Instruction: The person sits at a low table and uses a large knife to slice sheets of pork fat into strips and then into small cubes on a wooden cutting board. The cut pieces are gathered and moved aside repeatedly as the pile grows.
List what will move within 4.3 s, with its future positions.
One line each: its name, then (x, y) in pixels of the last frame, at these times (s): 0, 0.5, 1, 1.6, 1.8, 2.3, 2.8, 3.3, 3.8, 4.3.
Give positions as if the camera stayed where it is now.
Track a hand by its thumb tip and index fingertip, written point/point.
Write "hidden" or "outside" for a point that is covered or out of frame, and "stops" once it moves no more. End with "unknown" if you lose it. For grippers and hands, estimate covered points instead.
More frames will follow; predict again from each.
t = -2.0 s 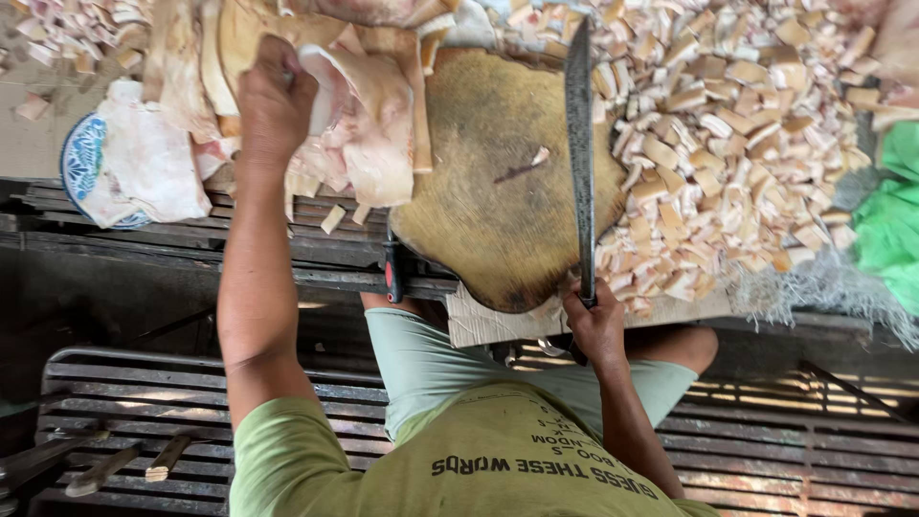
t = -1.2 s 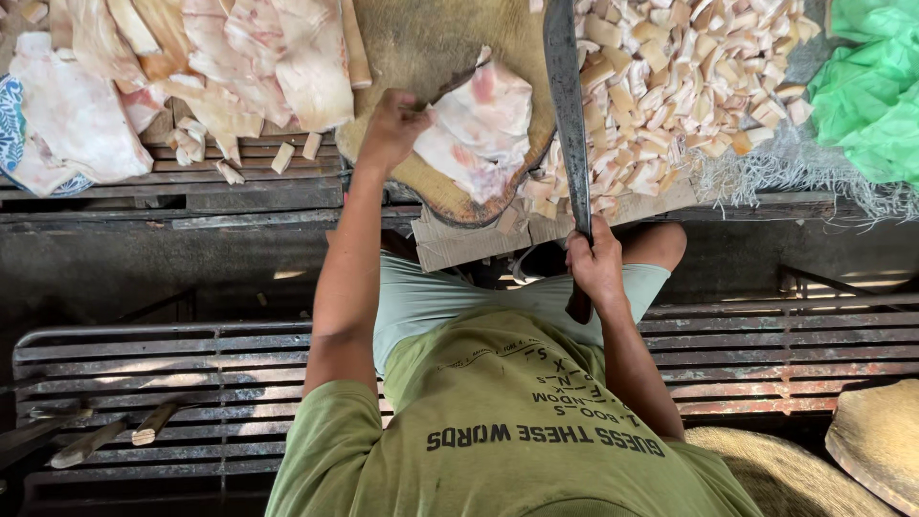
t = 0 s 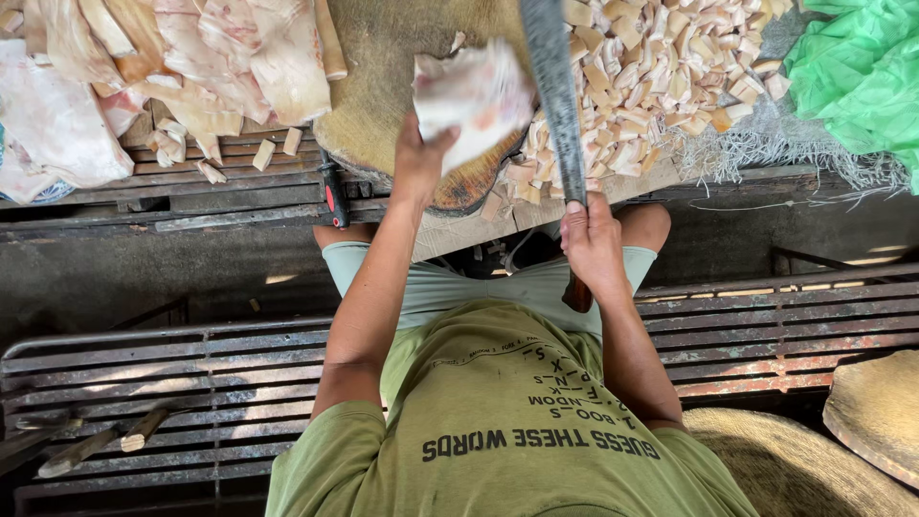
large machete knife: (563, 126) (504, 127) (603, 91) (497, 114) (494, 97) (508, 111) (482, 150) (487, 190) (467, 163) (440, 152)
sheet of pork fat: (471, 101) (453, 115) (457, 116) (456, 127) (465, 126) (466, 124) (424, 144) (408, 152) (402, 158) (395, 164)
left hand: (458, 122)/(437, 101) (472, 150)/(450, 143) (473, 158)/(456, 140) (483, 162)/(473, 137) (475, 150)/(466, 131) (448, 111)/(437, 99) (408, 166)/(400, 167) (397, 180)/(391, 181) (415, 188)/(404, 170) (408, 191)/(394, 172)
right hand: (572, 206)/(570, 208) (537, 209)/(548, 206) (601, 182)/(606, 181) (531, 187)/(543, 185) (526, 174)/(538, 171) (527, 169)/(536, 170) (514, 219)/(525, 222) (528, 267)/(542, 271) (515, 236)/(530, 238) (493, 226)/(506, 209)

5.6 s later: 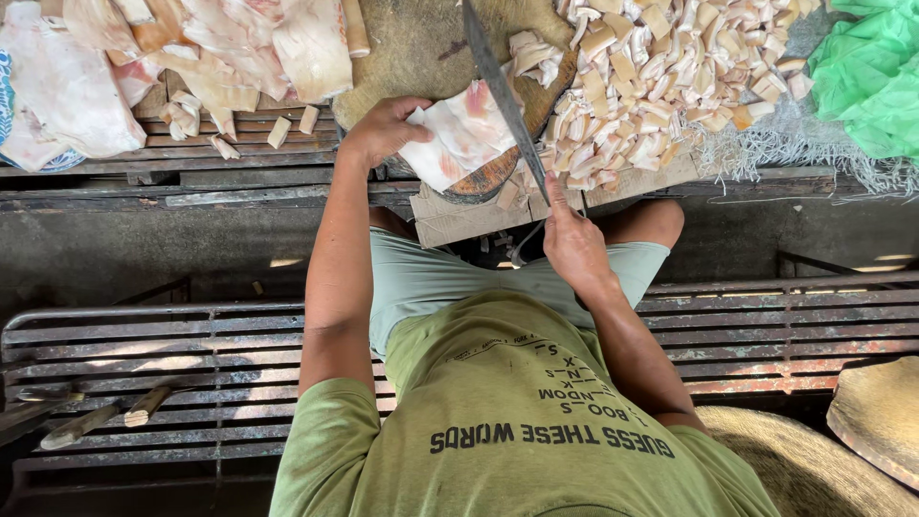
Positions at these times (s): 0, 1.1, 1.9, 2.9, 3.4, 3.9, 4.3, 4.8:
large machete knife: (515, 122) (518, 118) (524, 116) (575, 92) (536, 103) (543, 86) (515, 131) (699, 69)
sheet of pork fat: (459, 135) (459, 128) (462, 128) (463, 136) (475, 124) (478, 119) (470, 134) (477, 121)
left hand: (430, 138)/(436, 109) (426, 125)/(429, 101) (426, 134)/(431, 108) (426, 141)/(427, 118) (441, 120)/(440, 94) (432, 122)/(427, 100) stops
right hand: (551, 218)/(557, 171) (561, 208)/(559, 163) (565, 215)/(564, 168) (571, 205)/(585, 161) (562, 203)/(569, 157) (579, 197)/(589, 152) (566, 214)/(567, 168) (616, 191)/(666, 162)

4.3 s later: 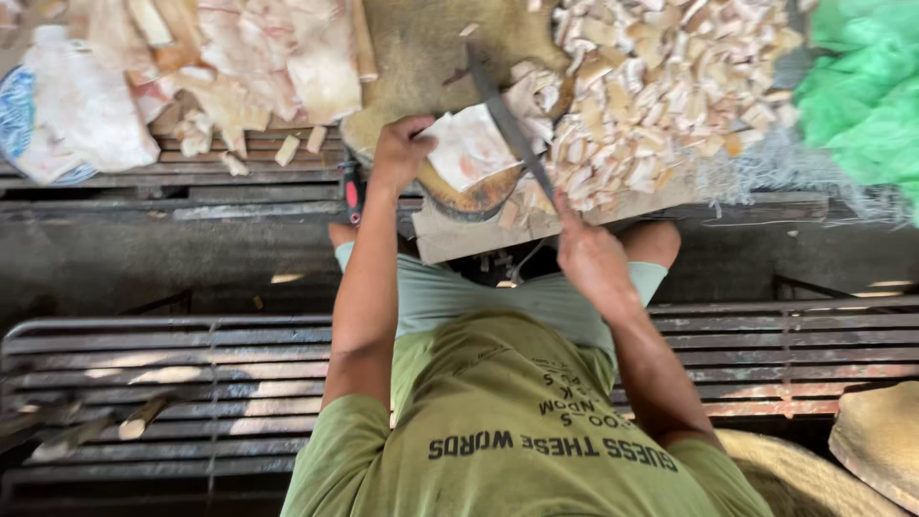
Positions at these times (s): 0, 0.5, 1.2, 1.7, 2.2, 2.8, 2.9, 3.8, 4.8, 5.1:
large machete knife: (518, 141) (696, 82) (603, 90) (478, 158) (494, 155) (607, 134) (607, 133) (604, 129) (565, 123) (558, 125)
sheet of pork fat: (474, 144) (481, 132) (483, 128) (494, 139) hidden hidden hidden hidden hidden hidden
ragged pork fat trimming: (534, 89) (534, 89) (534, 89) (534, 89) (534, 89) (534, 89) (534, 89) (548, 75) (500, 135) (523, 123)
short white pork fat strip: hidden hidden hidden (462, 174) (407, 105) stops
long curled pork fat strip: hidden hidden (521, 112) (521, 112) (521, 112) (539, 89) (515, 70) (397, 50) stops
left hand: (434, 130)/(433, 113) (437, 133)/(433, 119) (426, 128)/(412, 115) (449, 147)/(428, 120) (406, 105)/(384, 70) (519, 87)/(511, 84) (483, 65)/(478, 57) (525, 98)/(538, 44) (480, 143)/(478, 129) (518, 140)/(516, 127)
right hand: (567, 222)/(568, 177) (616, 198)/(665, 170) (606, 191)/(625, 153) (537, 232)/(524, 190) (547, 232)/(542, 193) (609, 220)/(624, 183) (607, 218)/(623, 182) (602, 214)/(619, 178) (585, 221)/(595, 178) (581, 221)/(590, 179)

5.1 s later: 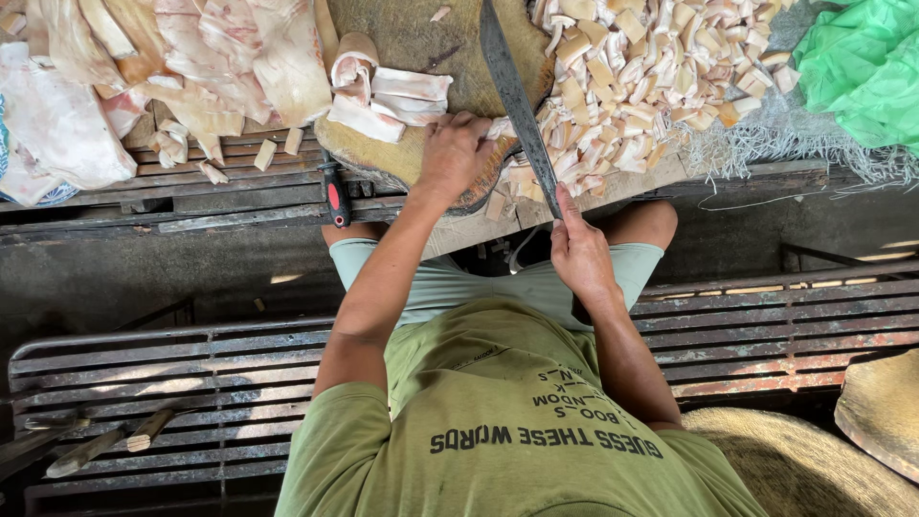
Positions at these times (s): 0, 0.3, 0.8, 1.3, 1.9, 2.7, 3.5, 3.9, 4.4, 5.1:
large machete knife: (527, 129) (532, 126) (532, 130) (529, 120) (523, 116) (552, 102) (548, 109) (551, 108) (551, 115) (544, 113)
ragged pork fat trimming: (492, 129) (482, 114) (467, 96) (497, 110) (491, 126) (489, 111) (502, 115) (493, 122) (480, 117) (498, 110)
left hand: (491, 146)/(487, 133) (484, 138)/(482, 132) (464, 106)/(457, 93) (486, 142)/(493, 134) (485, 149)/(483, 136) (460, 157)/(470, 131) (501, 111)/(499, 96) (510, 118)/(503, 103) (469, 97)/(472, 83) (488, 146)/(478, 110)
right hand: (559, 225)/(564, 182) (561, 222)/(567, 180) (561, 226)/(567, 184) (564, 214)/(567, 170) (565, 215)/(566, 165) (577, 202)/(587, 154) (576, 218)/(584, 174) stops

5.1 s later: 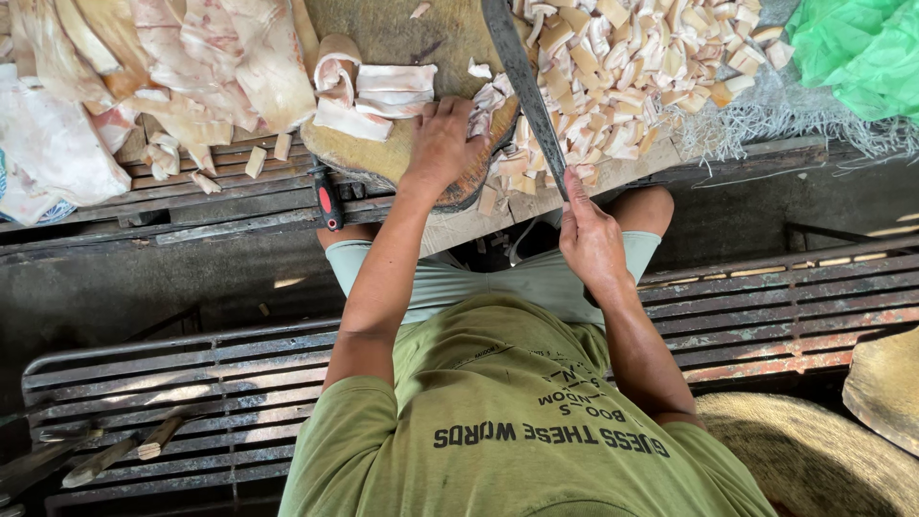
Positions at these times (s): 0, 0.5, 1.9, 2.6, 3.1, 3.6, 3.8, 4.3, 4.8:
large machete knife: (533, 106) (553, 89) (494, 126) (519, 99) (492, 126) (612, 106) (563, 103) (495, 114) (517, 121)
ragged pork fat trimming: (488, 105) (486, 112) (489, 115) (486, 127) (485, 121) (494, 109) stops
left hand: (480, 142)/(468, 106) (470, 149)/(469, 123) (460, 137)/(464, 125) (485, 146)/(471, 130) (477, 155)/(465, 135) (490, 160)/(482, 117) (491, 148)/(476, 100) (482, 159)/(476, 112) (420, 118)/(424, 88)
right hand: (569, 212)/(572, 167) (577, 189)/(587, 151) (550, 222)/(544, 175) (558, 201)/(560, 151) (552, 221)/(543, 178) (614, 208)/(641, 166) (587, 208)/(601, 168) (558, 216)/(551, 169) (574, 230)/(574, 191)

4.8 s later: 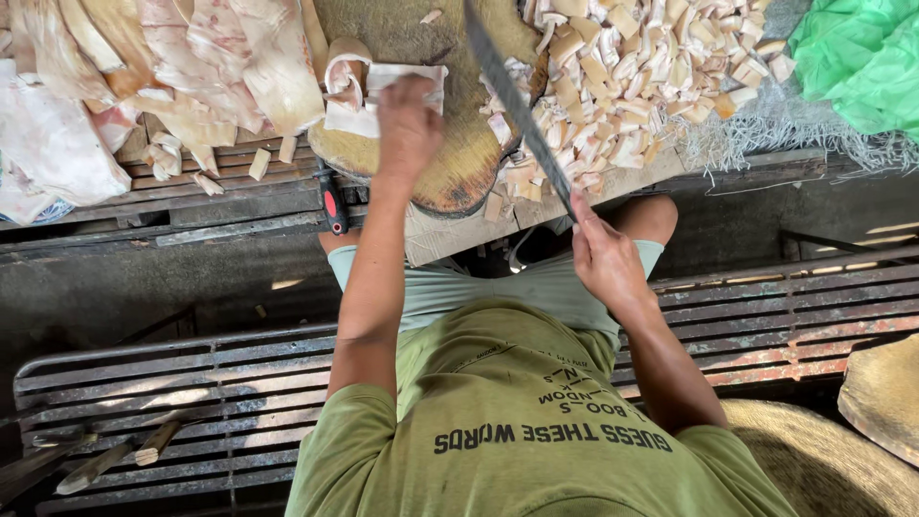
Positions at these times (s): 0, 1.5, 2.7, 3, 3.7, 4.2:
large machete knife: (526, 122) (536, 108) (471, 161) (464, 147) (454, 145) (486, 166)
pair of pink-white pork fat strips: (406, 85) (403, 102) (376, 114) (386, 114) (376, 115) (380, 128)
left hand: (428, 118)/(433, 88) (417, 95)/(412, 99) (376, 84)/(377, 79) (378, 108)/(374, 102) (403, 146)/(401, 139) (400, 175)/(398, 167)
right hand: (580, 231)/(580, 191) (566, 206)/(572, 165) (541, 247)/(529, 205) (523, 226)/(514, 179) (541, 224)/(518, 184) (571, 241)/(553, 202)

